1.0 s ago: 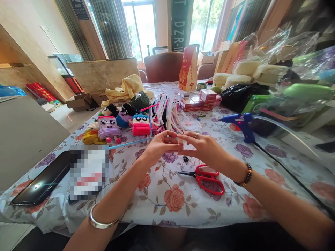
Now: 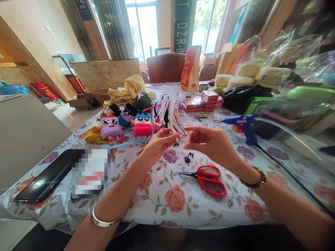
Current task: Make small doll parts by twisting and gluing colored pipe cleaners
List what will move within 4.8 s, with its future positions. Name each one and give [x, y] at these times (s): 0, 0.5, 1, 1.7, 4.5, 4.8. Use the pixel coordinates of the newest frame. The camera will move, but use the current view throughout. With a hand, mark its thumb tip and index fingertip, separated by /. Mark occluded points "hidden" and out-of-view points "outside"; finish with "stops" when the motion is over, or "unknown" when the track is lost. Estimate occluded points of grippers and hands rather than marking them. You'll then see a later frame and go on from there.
blue hot glue gun: [244, 124] [244, 124] [244, 124] [244, 124] [243, 123] [248, 117]
short cream pipe cleaner piece: [173, 132] [162, 127] [165, 128] [183, 138] [175, 134] [174, 133]
short cream pipe cleaner piece: [188, 137] [205, 172] [205, 176] stops
left hand: [177, 135]/[172, 131] [161, 125]/[160, 123] [165, 128]/[164, 123] [184, 142]/[181, 136] [178, 133]/[174, 139] [178, 133]/[173, 139]
right hand: [184, 147]/[182, 133] [216, 176]/[205, 177] [215, 167]/[206, 166] [190, 139]/[192, 147] [234, 127]/[235, 131] [234, 121]/[236, 123]

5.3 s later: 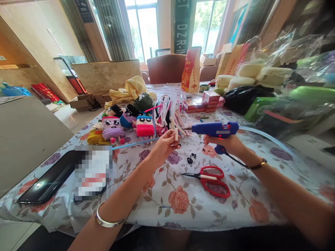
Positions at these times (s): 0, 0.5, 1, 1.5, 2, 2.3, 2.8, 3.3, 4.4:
blue hot glue gun: [217, 130] [212, 136] stops
right hand: [204, 139]/[207, 141] [199, 143]/[204, 149] [198, 142]/[206, 149] stops

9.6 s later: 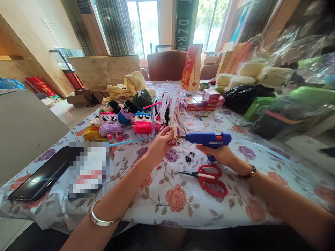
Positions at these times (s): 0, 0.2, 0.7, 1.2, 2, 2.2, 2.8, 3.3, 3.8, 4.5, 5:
blue hot glue gun: [210, 139] [209, 140] [209, 140] [209, 140] [213, 134] [215, 131] [235, 121] [238, 122] stops
right hand: [195, 146]/[208, 152] [196, 146]/[203, 152] [196, 147]/[201, 152] [196, 148]/[200, 152] [198, 140]/[202, 146] [200, 134]/[203, 140] [221, 125]/[229, 132] [227, 124]/[232, 131] [231, 125]/[238, 132] [215, 143]/[225, 149] [205, 176]/[207, 181]

